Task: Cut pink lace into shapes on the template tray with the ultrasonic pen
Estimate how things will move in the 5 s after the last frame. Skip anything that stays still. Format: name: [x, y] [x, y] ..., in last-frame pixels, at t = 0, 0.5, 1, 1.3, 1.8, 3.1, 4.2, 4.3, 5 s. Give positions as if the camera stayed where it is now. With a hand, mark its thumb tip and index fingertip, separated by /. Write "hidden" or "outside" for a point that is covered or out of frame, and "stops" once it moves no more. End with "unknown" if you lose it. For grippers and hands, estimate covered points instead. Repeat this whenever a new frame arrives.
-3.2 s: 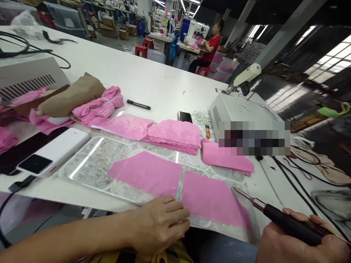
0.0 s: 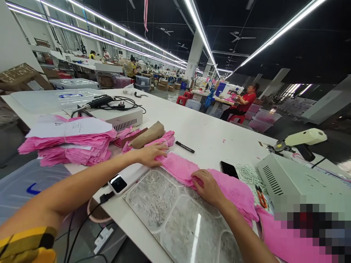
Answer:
left hand: [161, 164]/[166, 160] [164, 166]/[171, 167] [169, 173]/[175, 169] [198, 185]/[200, 184] unknown
right hand: [194, 178]/[192, 178] [206, 174]/[203, 172] [220, 176]/[217, 170] [235, 199]/[232, 195] [238, 199]/[234, 202] [219, 197]/[217, 194] [220, 192]/[216, 195] [220, 192]/[217, 195] [215, 191]/[215, 186]

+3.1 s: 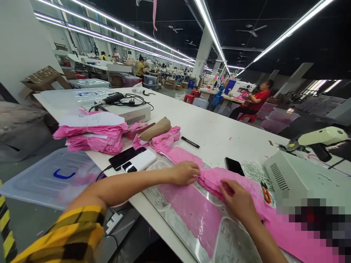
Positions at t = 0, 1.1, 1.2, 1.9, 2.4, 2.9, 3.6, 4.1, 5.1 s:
pink lace piece: hidden hidden hidden [219, 177] [238, 178] [348, 241] outside outside outside
left hand: [196, 179]/[197, 180] [205, 171]/[202, 176] [205, 171]/[203, 175] [214, 174]/[215, 175] [247, 189]/[232, 180] [261, 211]/[260, 206] outside [270, 228]/[269, 226] [286, 232]/[281, 230]
right hand: [221, 186]/[219, 184] [222, 182]/[219, 185] [222, 182]/[219, 186] [218, 180]/[218, 177] [246, 170]/[245, 169] unknown

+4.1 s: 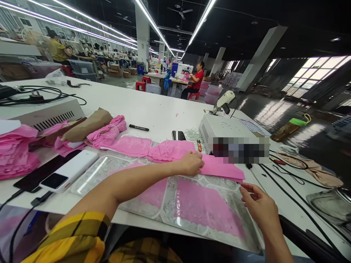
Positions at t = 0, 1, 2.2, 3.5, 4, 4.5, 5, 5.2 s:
plain pink mesh lining piece: hidden [217, 165] [213, 204] [209, 204] [148, 186] [151, 186] [143, 185] [143, 185]
plain pink mesh lining piece: hidden [217, 166] [213, 206] [207, 209] stops
left hand: [198, 170]/[198, 170] [204, 167]/[202, 168] [204, 220]/[200, 212] [214, 190]/[213, 192] [147, 167]/[143, 171] [141, 168]/[138, 175] [128, 170]/[122, 175] [127, 169]/[123, 174]
right hand: [240, 187]/[240, 186] [220, 171]/[218, 170] [234, 223]/[230, 218] [217, 193]/[211, 190] [162, 171]/[158, 170] [174, 180]/[177, 185] [161, 179]/[165, 177] [166, 191]/[168, 189]

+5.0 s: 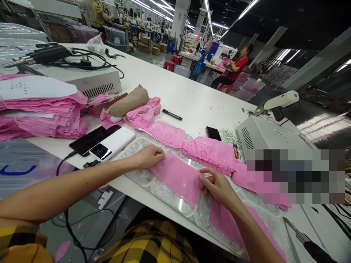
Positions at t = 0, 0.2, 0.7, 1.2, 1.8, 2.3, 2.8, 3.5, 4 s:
black ultrasonic pen: [315, 252] [315, 252] [315, 252] [315, 252] [315, 252] [315, 252] outside outside outside
plain pink mesh lining piece: [177, 176] [177, 177] [177, 177] [180, 180] [175, 162] stops
left hand: [165, 157]/[159, 161] [165, 156]/[160, 161] [160, 154]/[158, 160] [168, 176]/[175, 165] [165, 175]/[172, 164] [204, 199]/[212, 195] [260, 244]/[279, 245] [261, 247]/[283, 256] [260, 251]/[273, 256]
right hand: [199, 177]/[199, 174] [203, 192]/[203, 189] [198, 204]/[197, 210] [204, 176]/[205, 180] [203, 181]/[198, 178] [276, 235]/[269, 227] outside outside unknown

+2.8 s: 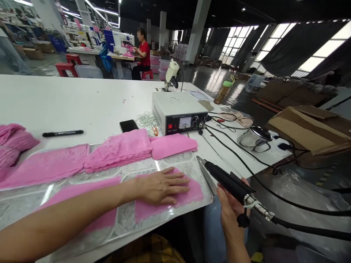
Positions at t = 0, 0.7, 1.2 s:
black ultrasonic pen: [230, 183] [241, 178] [274, 201]
left hand: [177, 204]/[190, 191] [178, 207]/[193, 197] [178, 210]/[191, 202]
right hand: [219, 187]/[236, 179] [225, 172]/[234, 164] [302, 206]/[277, 188]

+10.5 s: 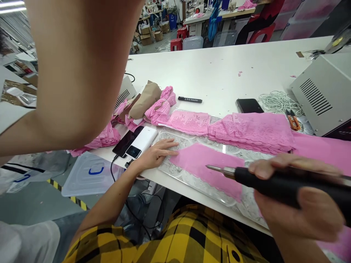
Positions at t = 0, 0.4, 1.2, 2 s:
black ultrasonic pen: hidden [234, 163] [214, 160] [228, 155]

